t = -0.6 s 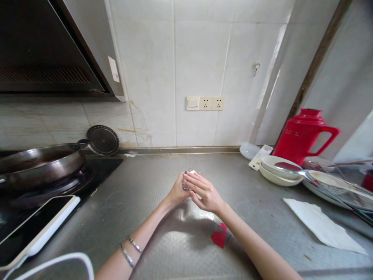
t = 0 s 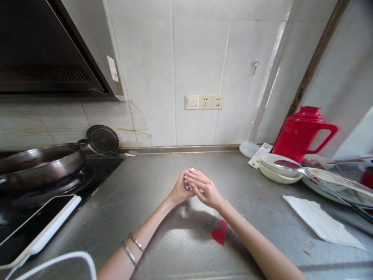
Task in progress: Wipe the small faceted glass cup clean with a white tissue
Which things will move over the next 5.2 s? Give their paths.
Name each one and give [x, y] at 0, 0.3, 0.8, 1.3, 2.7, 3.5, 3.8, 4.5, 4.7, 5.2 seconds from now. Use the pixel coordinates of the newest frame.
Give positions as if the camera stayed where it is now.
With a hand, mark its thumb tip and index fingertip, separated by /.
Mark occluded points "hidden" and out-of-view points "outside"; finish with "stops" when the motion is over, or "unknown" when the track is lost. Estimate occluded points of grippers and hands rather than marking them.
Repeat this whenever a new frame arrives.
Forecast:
small folded white tissue: [191, 170] [190, 171] [189, 174] [187, 177] [193, 169] [189, 169] hidden hidden hidden [188, 169]
left hand: [200, 191]/[194, 174] [199, 193]/[193, 173] [197, 194]/[192, 172] [197, 194]/[192, 172] [199, 194]/[192, 173] [198, 188]/[193, 175] [193, 180]/[194, 176] [199, 192]/[186, 167] [196, 192]/[189, 171] [195, 190]/[186, 169]
right hand: [192, 186]/[183, 178] [196, 176]/[192, 166] [194, 184]/[184, 176] [195, 188]/[183, 180] [199, 173]/[192, 169] [199, 174]/[191, 170] [193, 180]/[190, 166] [190, 180]/[187, 172] [188, 185]/[187, 169] [189, 189]/[187, 170]

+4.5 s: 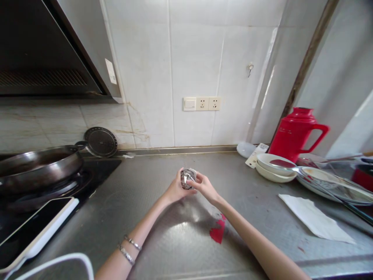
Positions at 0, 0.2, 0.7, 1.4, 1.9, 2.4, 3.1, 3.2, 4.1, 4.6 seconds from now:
small folded white tissue: hidden hidden [185, 170] [198, 165] [192, 169] [188, 170] stops
left hand: [196, 192]/[184, 167] [194, 192]/[187, 171] [193, 190]/[183, 170] [192, 194]/[188, 172] [191, 193]/[188, 172] [193, 196]/[190, 173] [193, 196]/[191, 175] [193, 195]/[190, 175] [190, 193]/[189, 171] [194, 196]/[194, 175]
right hand: [187, 181]/[185, 172] [185, 185]/[185, 169] [187, 189]/[184, 170] [202, 166]/[197, 167] [194, 178]/[190, 168] [195, 174]/[190, 171] [193, 176]/[190, 172] [193, 177]/[188, 174] stops

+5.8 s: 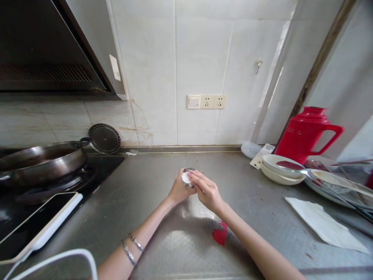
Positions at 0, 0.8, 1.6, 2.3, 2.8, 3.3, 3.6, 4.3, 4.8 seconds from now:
small folded white tissue: [186, 178] [192, 172] [196, 167] [191, 166] [189, 166] [185, 172] [188, 173] [182, 182] [194, 169]
left hand: [198, 190]/[190, 174] [198, 185]/[190, 173] [199, 187]/[195, 174] [197, 184]/[196, 174] [199, 190]/[191, 167] [197, 189]/[190, 167] [195, 189]/[189, 168] [196, 187]/[185, 168] [196, 192]/[191, 171]
right hand: [195, 184]/[186, 180] [199, 179]/[191, 176] [200, 173]/[196, 171] [191, 185]/[192, 166] [190, 182]/[190, 168] [193, 185]/[186, 172] [195, 180]/[188, 173] [192, 186]/[183, 182] [197, 175]/[192, 171]

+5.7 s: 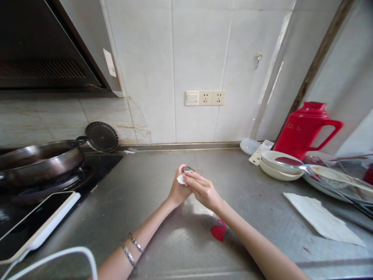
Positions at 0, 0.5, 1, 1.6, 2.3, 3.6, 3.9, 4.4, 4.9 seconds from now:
small folded white tissue: [181, 179] [186, 171] [188, 169] [191, 165] [189, 166] [184, 175] [187, 170] [182, 178] [185, 174]
right hand: [191, 185]/[182, 180] [194, 176]/[188, 171] [195, 174]/[191, 170] [196, 172]/[191, 166] [189, 183]/[189, 164] [192, 181]/[185, 176] [195, 174]/[188, 170] [192, 182]/[182, 177] [194, 178]/[186, 173]

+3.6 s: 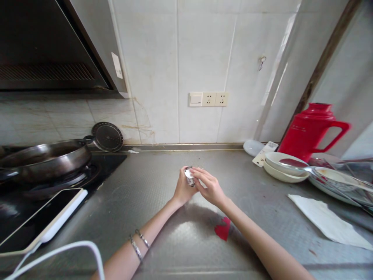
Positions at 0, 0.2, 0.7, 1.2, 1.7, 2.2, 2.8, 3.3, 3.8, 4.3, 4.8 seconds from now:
small folded white tissue: [188, 173] [192, 169] [187, 176] [190, 173] [197, 168] [186, 177] [191, 170] [185, 179] [195, 164] [198, 162] [196, 164]
right hand: [196, 180]/[189, 175] [199, 174]/[193, 169] [196, 181]/[187, 176] [199, 177]/[190, 172] [201, 170]/[195, 168] [196, 184]/[185, 178] [200, 177]/[191, 171] [194, 184]/[186, 179] [199, 171]/[195, 165] [197, 170]/[197, 165] [198, 169]/[194, 168]

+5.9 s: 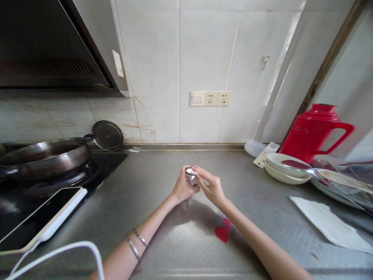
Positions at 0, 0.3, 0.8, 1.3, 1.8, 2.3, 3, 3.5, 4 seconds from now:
small folded white tissue: [191, 171] [194, 170] [189, 177] [195, 171] [196, 171] [197, 169] [196, 169] [200, 164] [197, 163]
right hand: [197, 177]/[191, 171] [199, 174]/[192, 169] [196, 181]/[188, 176] [200, 176]/[193, 171] [201, 176]/[194, 170] [201, 174]/[195, 168] [201, 174]/[195, 169] [203, 169]/[196, 172] [195, 177]/[193, 164]

